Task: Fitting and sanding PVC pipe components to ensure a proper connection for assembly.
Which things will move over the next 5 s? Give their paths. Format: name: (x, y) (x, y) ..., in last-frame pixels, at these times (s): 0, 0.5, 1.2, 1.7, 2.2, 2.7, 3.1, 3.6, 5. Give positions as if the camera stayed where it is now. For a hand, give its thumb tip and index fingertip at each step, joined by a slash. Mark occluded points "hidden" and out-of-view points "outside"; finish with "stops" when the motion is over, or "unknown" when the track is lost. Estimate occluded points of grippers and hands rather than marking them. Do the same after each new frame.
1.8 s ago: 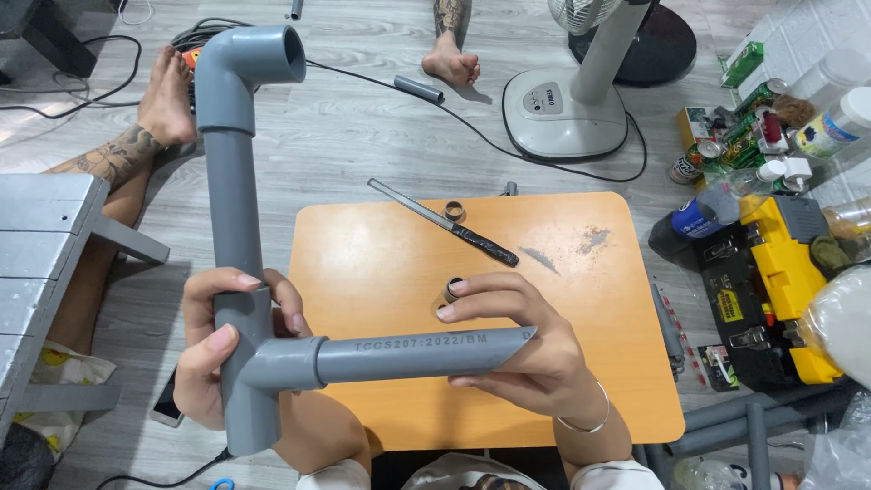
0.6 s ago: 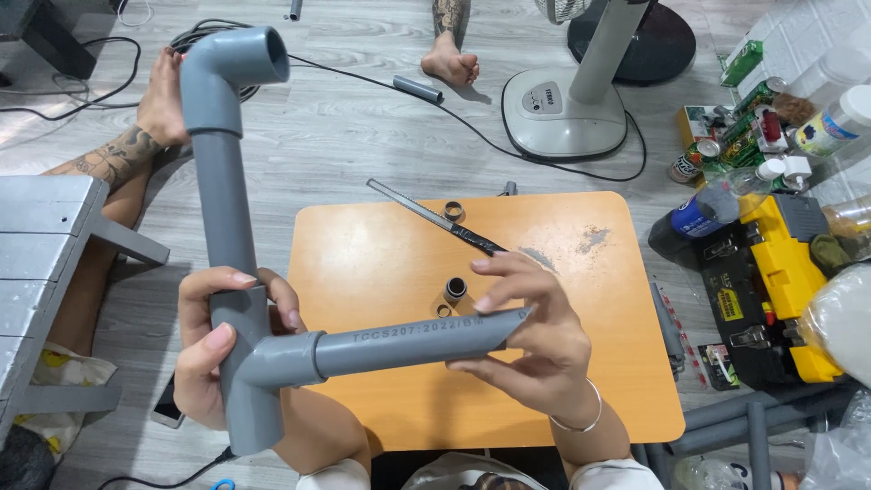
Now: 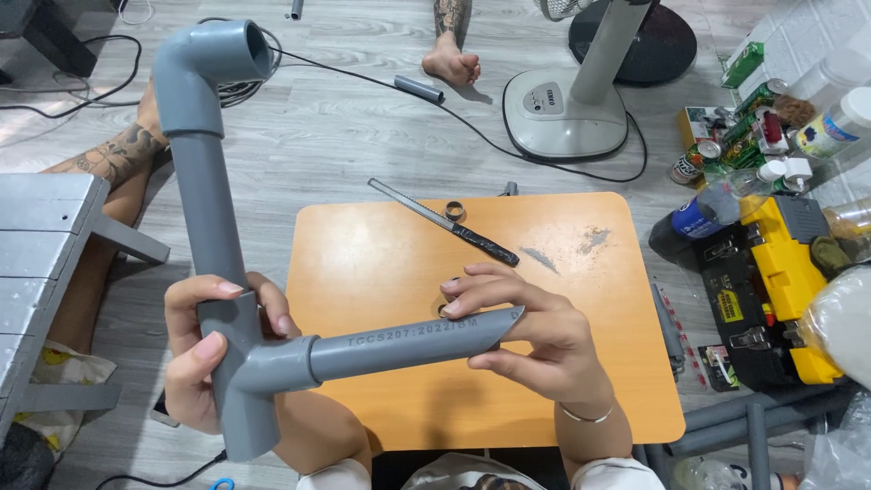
gray PVC pipe assembly with elbow and tee: (218, 265) (200, 266) (175, 269) (261, 242) (317, 296) (368, 328) (365, 325) (378, 321) (376, 335)
brown sandpaper roll: hidden (506, 306) (546, 289) (581, 265) (515, 287) (512, 330) (498, 311) (478, 315) (463, 326)
left hand: (217, 342)/(232, 287) (200, 341)/(211, 282) (171, 344)/(175, 284) (341, 297)/(261, 195) (286, 308)/(333, 291) (317, 348)/(371, 323) (318, 351)/(377, 324) (341, 361)/(383, 304) (416, 379)/(392, 326)
right hand: (471, 368)/(473, 359) (517, 332)/(514, 316) (609, 301)/(613, 290) (646, 293)/(648, 270) (566, 315)/(574, 296) (572, 360)/(572, 336) (558, 325)/(560, 306) (495, 342)/(501, 332) (486, 351)/(538, 312)

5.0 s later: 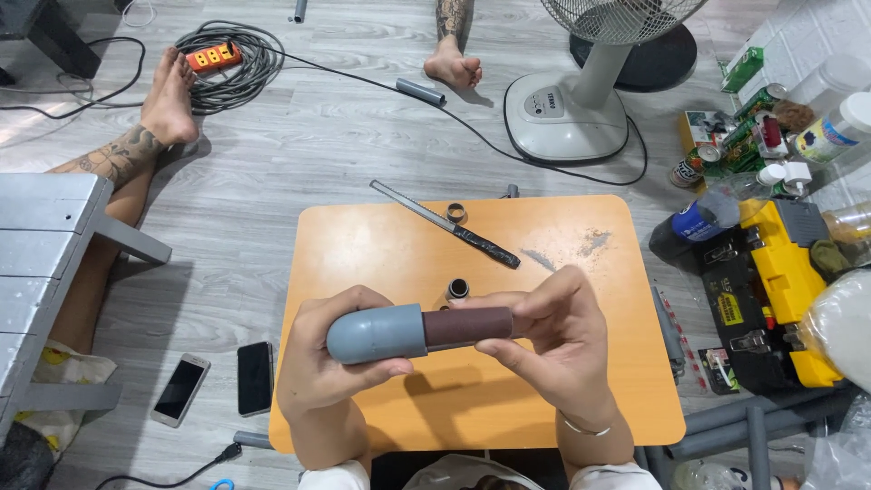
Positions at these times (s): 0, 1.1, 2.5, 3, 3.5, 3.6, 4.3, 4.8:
gray PVC pipe assembly with elbow and tee: (376, 335) (397, 359) (411, 370) (422, 360) (430, 381) (434, 382) (437, 383) (427, 362)
brown sandpaper roll: (463, 325) (479, 356) (488, 360) (501, 354) (510, 366) (519, 368) (513, 377) (492, 363)
left hand: (416, 378)/(392, 326) (428, 406)/(407, 352) (441, 418)/(419, 363) (443, 404)/(426, 346) (439, 420)/(425, 369) (442, 417)/(444, 361) (449, 421)/(446, 366) (444, 402)/(428, 348)
right hand: (486, 350)/(537, 312) (480, 374)/(495, 347) (477, 384)/(477, 351) (469, 395)/(475, 328) (502, 391)/(488, 371) (507, 394)/(494, 362) (507, 397)/(493, 369) (488, 385)/(473, 344)

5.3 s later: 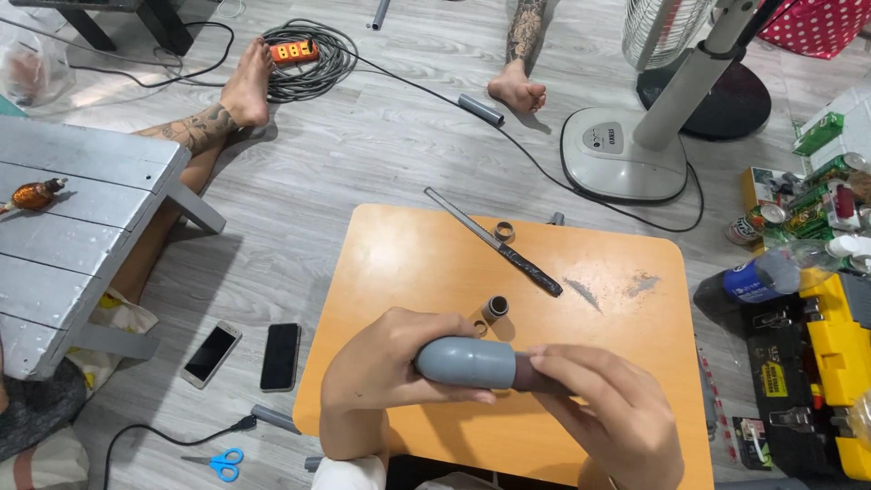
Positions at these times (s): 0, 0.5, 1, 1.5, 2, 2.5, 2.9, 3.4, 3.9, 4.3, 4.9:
gray PVC pipe assembly with elbow and tee: (467, 363) (471, 378) (476, 395) (456, 369) (441, 367) (437, 371) (438, 357) (441, 351) (438, 329) (442, 338) (456, 373)
brown sandpaper roll: (538, 374) (544, 391) (546, 415) (530, 369) (524, 370) (519, 378) (516, 361) (512, 351) (507, 325) (503, 345) (531, 379)
left hand: (487, 408)/(472, 354) (483, 422)/(474, 361) (477, 434)/(477, 386) (474, 411)/(463, 352) (467, 411)/(453, 357) (460, 419)/(447, 363) (462, 401)/(448, 353) (466, 392)/(453, 342) (463, 357)/(455, 314) (467, 388)/(454, 334) (470, 421)/(468, 360)
right hand: (531, 384)/(542, 358) (526, 411)/(529, 377) (512, 438)/(512, 404) (508, 391)/(524, 320) (528, 397)/(523, 324) (523, 404)/(527, 361) (514, 382)/(528, 352) (510, 388)/(535, 356) (491, 318)/(492, 321) (495, 344)/(508, 329) (513, 402)/(514, 352)

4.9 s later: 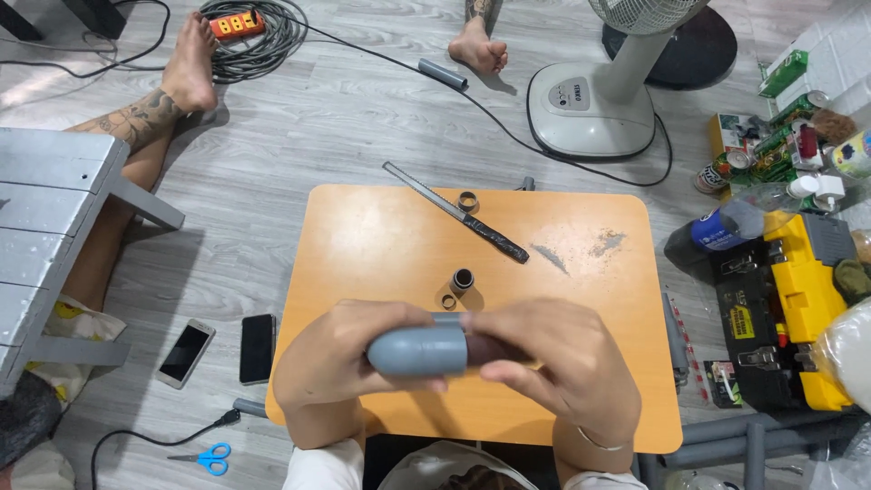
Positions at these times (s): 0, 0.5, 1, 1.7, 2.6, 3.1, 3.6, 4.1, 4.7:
gray PVC pipe assembly with elbow and tee: (418, 350) (406, 344) (416, 343) (405, 333) (415, 343) (405, 358) (411, 352) (416, 331) (399, 344)
brown sandpaper roll: (490, 348) (483, 344) (491, 347) (473, 330) (497, 344) (467, 356) (481, 344) (481, 327) (453, 354)
left hand: (435, 396)/(429, 335) (431, 389)/(417, 333) (431, 387)/(420, 328) (414, 374)/(411, 315) (435, 374)/(434, 320) (436, 375)/(428, 328) (440, 364)/(440, 318) (446, 360)/(446, 326) (431, 374)/(431, 342)
right hand: (472, 374)/(472, 323) (482, 365)/(489, 326) (617, 241)/(568, 173) (548, 258)/(518, 170) (489, 367)/(487, 330) (491, 386)/(479, 347) (481, 375)/(493, 328) (499, 308)/(490, 302) (470, 377)/(474, 340)

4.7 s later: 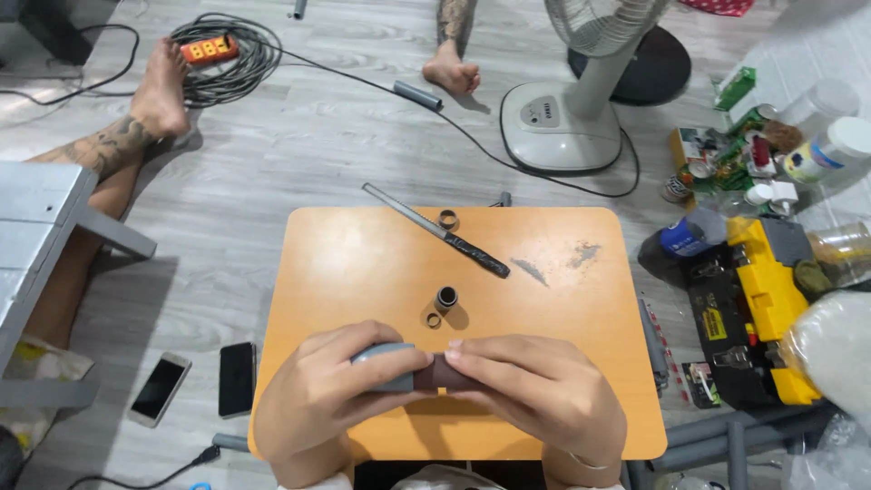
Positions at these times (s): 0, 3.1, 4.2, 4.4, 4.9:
gray PVC pipe assembly with elbow and tee: (386, 365) (377, 376) (417, 356) (418, 361) (366, 331)
brown sandpaper roll: (441, 373) (449, 361) (475, 350) (478, 347) (693, 340)
left hand: (419, 393)/(418, 361) (422, 388)/(416, 345) (430, 382)/(440, 338) (425, 382)/(430, 334) (339, 395)/(267, 331)
right hand: (458, 395)/(461, 358) outside/(536, 481) (472, 329)/(486, 345) (492, 325)/(512, 343) (737, 357)/(684, 339)

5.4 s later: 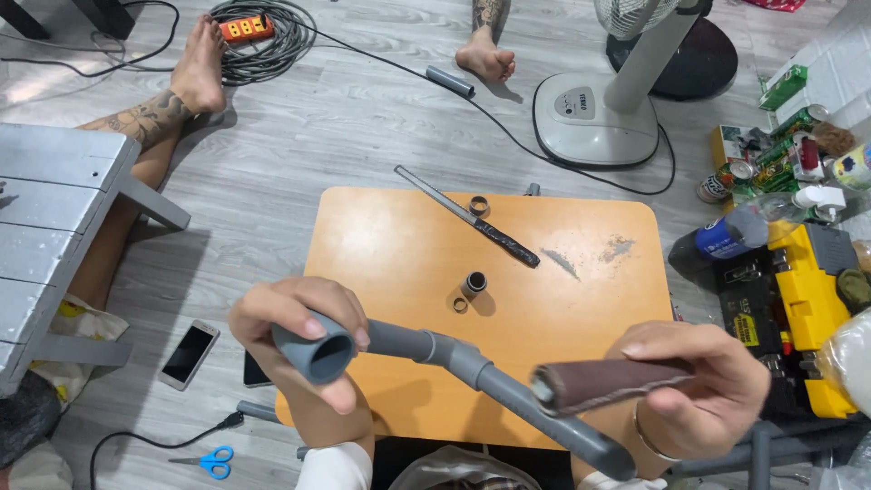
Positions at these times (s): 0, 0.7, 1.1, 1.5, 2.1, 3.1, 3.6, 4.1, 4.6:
gray PVC pipe assembly with elbow and tee: (388, 342) (382, 383) (383, 385) (381, 381) (376, 376) (385, 366) (389, 367) (382, 363) (388, 376)
brown sandpaper roll: (612, 382) (500, 373) (481, 367) (459, 370) (447, 375) (445, 377) (455, 331) (442, 378) (436, 415)
left hand: (348, 416)/(307, 332) (437, 435)/(398, 373) (444, 431)/(405, 372) (442, 423)/(403, 365) (444, 418)/(408, 358) (444, 411)/(374, 344) (443, 410)/(358, 338) (437, 423)/(355, 336) (428, 435)/(367, 346)
right hand: (651, 396)/(655, 348) (528, 392)/(524, 353) (505, 378)/(501, 346) (484, 380)/(473, 335) (477, 394)/(463, 344) (453, 392)/(449, 346) (458, 370)/(461, 317) (453, 395)/(449, 348) (462, 412)/(437, 380)

